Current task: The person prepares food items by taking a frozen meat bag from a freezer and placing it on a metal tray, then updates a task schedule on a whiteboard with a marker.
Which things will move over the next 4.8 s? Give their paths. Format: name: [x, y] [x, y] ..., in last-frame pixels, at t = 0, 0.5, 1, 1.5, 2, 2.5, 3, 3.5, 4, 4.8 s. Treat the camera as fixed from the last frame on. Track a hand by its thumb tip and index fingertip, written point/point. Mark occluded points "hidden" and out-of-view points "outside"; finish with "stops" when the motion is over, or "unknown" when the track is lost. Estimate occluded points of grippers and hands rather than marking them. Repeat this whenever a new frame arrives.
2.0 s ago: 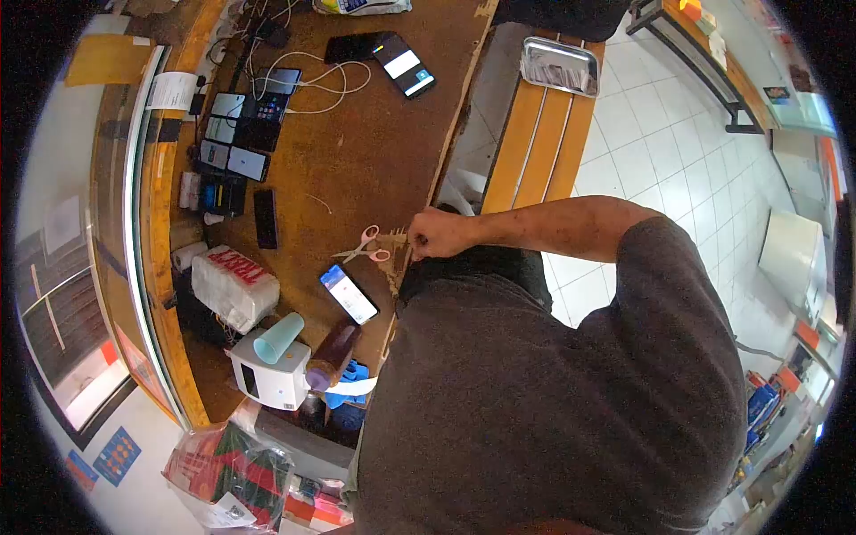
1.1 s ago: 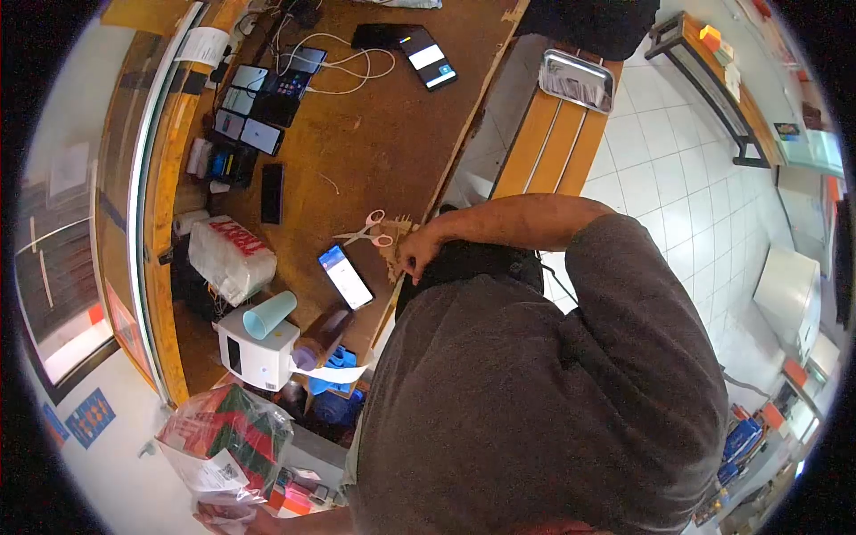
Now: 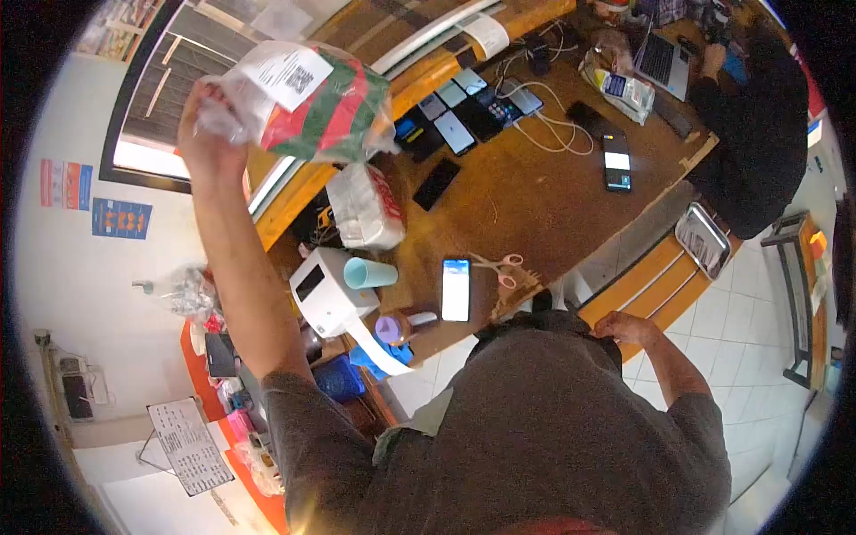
red and green takeaway bag with label: [310, 102] [345, 43] hidden hidden hidden hidden hidden hidden [320, 62] [320, 62]
pink-handled scissors: [498, 267] [498, 267] [494, 265] [532, 245] [554, 244] [556, 231] stops
smartphone with bright screen: [456, 289] [456, 289] [456, 289] [456, 289] [454, 287] [464, 282] [462, 263] [468, 250] stops
white label backing paper strip: [376, 350] [376, 350] [376, 350] [376, 350] [376, 350] [376, 350] [376, 350] [376, 346] [382, 340] [341, 478]
left hand: [201, 90]/[210, 84] [294, 11]/[291, 7] [480, 312]/[468, 290] [473, 336]/[451, 320] [476, 326]/[440, 312] [484, 310]/[446, 293] [456, 336]/[448, 327] [351, 336]/[357, 336] [351, 335]/[357, 336] [335, 485]/[336, 472]
right hand: [593, 334]/[597, 339] [604, 302]/[607, 304] [505, 277]/[503, 245] [540, 267]/[539, 240] [561, 266]/[565, 242] [514, 286]/[510, 268] [480, 287]/[475, 252] [484, 276]/[483, 252] [516, 275]/[511, 262] [338, 490]/[333, 485]

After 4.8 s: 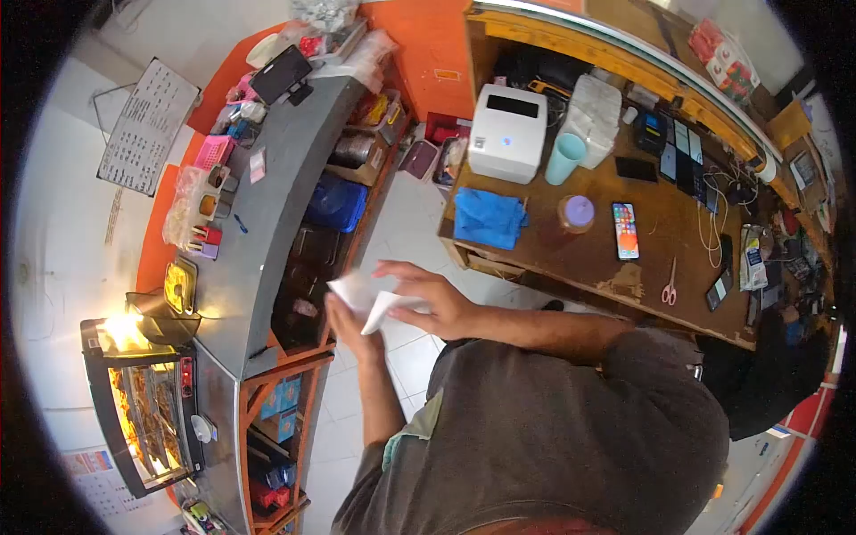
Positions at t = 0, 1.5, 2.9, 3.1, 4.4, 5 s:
white label backing paper strip: [370, 298] [465, 174] [461, 152] stops
left hand: [332, 300]/[339, 284] [335, 231]/[344, 241] [326, 130]/[312, 119] [322, 132]/[307, 123] [324, 130]/[312, 121] [324, 130]/[315, 118]
right hand: [392, 314]/[388, 301] [463, 180]/[472, 180] [434, 152]/[440, 146] [408, 169]/[415, 161] [452, 141]/[458, 137] [429, 175]/[433, 170]

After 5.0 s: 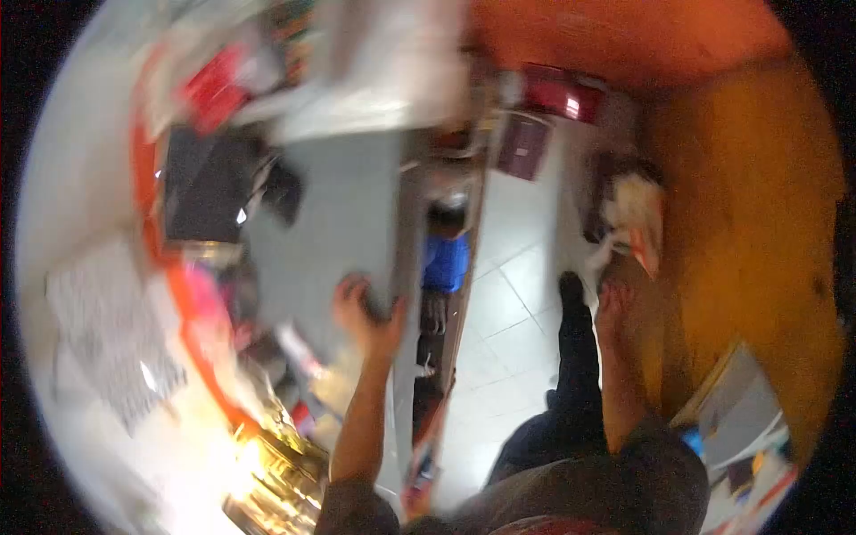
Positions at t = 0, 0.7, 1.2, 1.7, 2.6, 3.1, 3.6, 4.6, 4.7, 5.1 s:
pack of small clear plastic bags: [300, 352] [300, 352] [285, 359] [281, 364] [281, 364] [281, 364] [281, 364] hidden hidden hidden
rectangular metal tray: hidden hidden hidden hidden hidden hidden hidden [403, 320] [409, 323] [441, 392]
left hand: [400, 298]/[364, 281] [357, 427]/[335, 425] [312, 432]/[315, 423] [290, 423]/[295, 417] [245, 417]/[254, 403] [388, 510]/[392, 507] [504, 469]/[510, 461] [567, 390]/[571, 382] [562, 400]/[567, 392] [557, 454]/[564, 442]
right hand: [605, 290]/[610, 278] [402, 390]/[406, 375] [276, 357]/[266, 339] [228, 394]/[229, 387] [224, 378]/[228, 370] [300, 473]/[303, 467] [442, 455]/[444, 449] [424, 310]/[430, 306] [420, 316]/[427, 311] [463, 394]/[463, 382]

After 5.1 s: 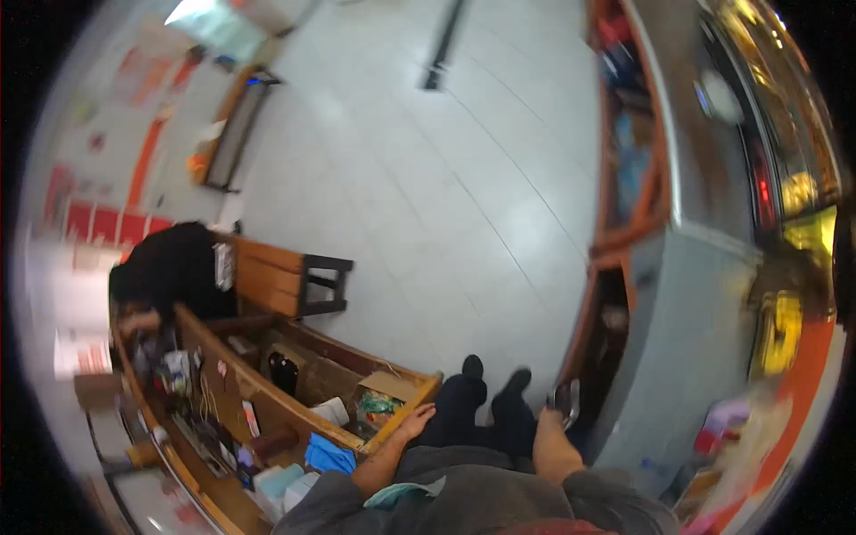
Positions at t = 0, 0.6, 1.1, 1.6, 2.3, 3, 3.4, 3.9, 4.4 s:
rectangular metal tray: [566, 401] [498, 155] [392, 59] [339, 26] [292, 6] outside outside outside outside
left hand: [436, 411]/[434, 404] [369, 245]/[375, 244] [327, 173]/[333, 186] [317, 136]/[320, 149] [292, 81]/[293, 86] [270, 8]/[271, 11] [268, 33]/[269, 35] outside outside
right hand: [546, 396]/[544, 405] [536, 184]/[530, 188] [421, 55]/[426, 60] [361, 12]/[364, 18] outside outside outside outside outside

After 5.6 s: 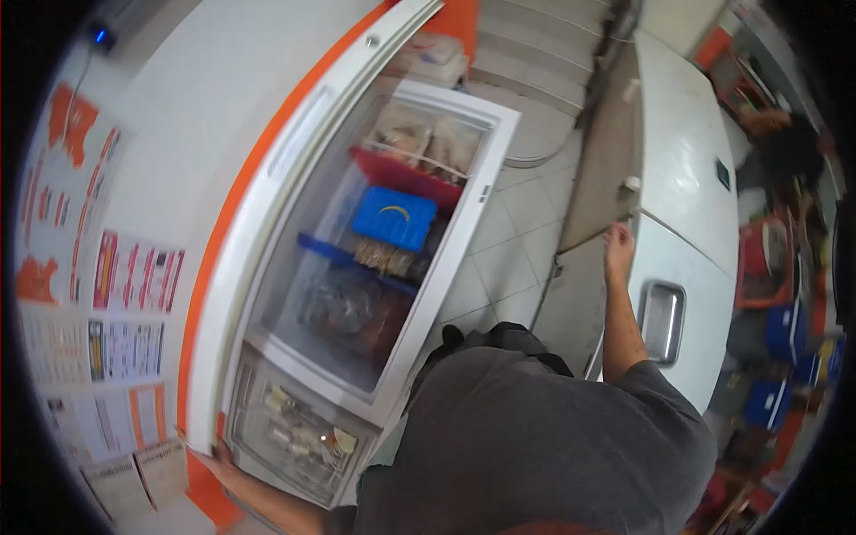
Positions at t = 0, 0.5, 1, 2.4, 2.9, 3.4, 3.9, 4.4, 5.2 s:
white chest freezer lid: [288, 181] [233, 151] [244, 167] [683, 408] stops
translucent bag of frozen meat: [403, 132] [403, 132] [394, 116] [399, 299] [610, 409] [677, 335] [671, 318] [684, 323] [677, 329]
left hand: [187, 430]/[186, 419] [152, 263]/[116, 270] [118, 276]/[88, 285] [463, 320]/[446, 315] [657, 368]/[654, 377] [697, 317]/[698, 322] [693, 314]/[696, 316] [691, 317]/[692, 323] [695, 323]/[691, 323]
right hand: [611, 234]/[614, 230] [390, 249]/[391, 247] [412, 117]/[412, 98] [285, 189]/[253, 261] [629, 429]/[603, 453] [692, 353]/[714, 376] [680, 333]/[678, 333] [700, 334]/[699, 333] [707, 348]/[703, 350]

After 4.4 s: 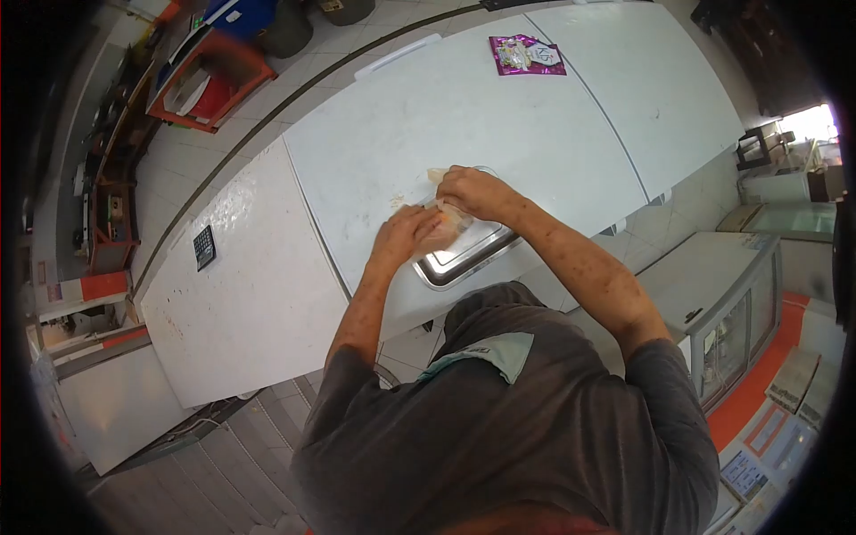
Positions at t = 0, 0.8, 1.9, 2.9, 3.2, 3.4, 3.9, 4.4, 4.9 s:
translucent bag of frozen meat: [443, 218] [460, 221] [460, 232] [441, 230] [448, 222] [455, 223] [458, 228] [460, 237] [452, 232]
left hand: [436, 226]/[436, 212] [429, 204]/[433, 207] [412, 218]/[419, 219] [401, 197]/[422, 198] [408, 193]/[426, 189] [426, 194]/[439, 199] [451, 254]/[428, 236] [426, 219]/[433, 231] [422, 187]/[443, 201]
right hand: [448, 201]/[445, 199] [454, 175]/[456, 172] [460, 214]/[457, 206] [439, 234]/[438, 223] [444, 224]/[447, 212] [449, 230]/[457, 213] [452, 197]/[457, 211] [445, 209]/[456, 214] [446, 199]/[453, 212]

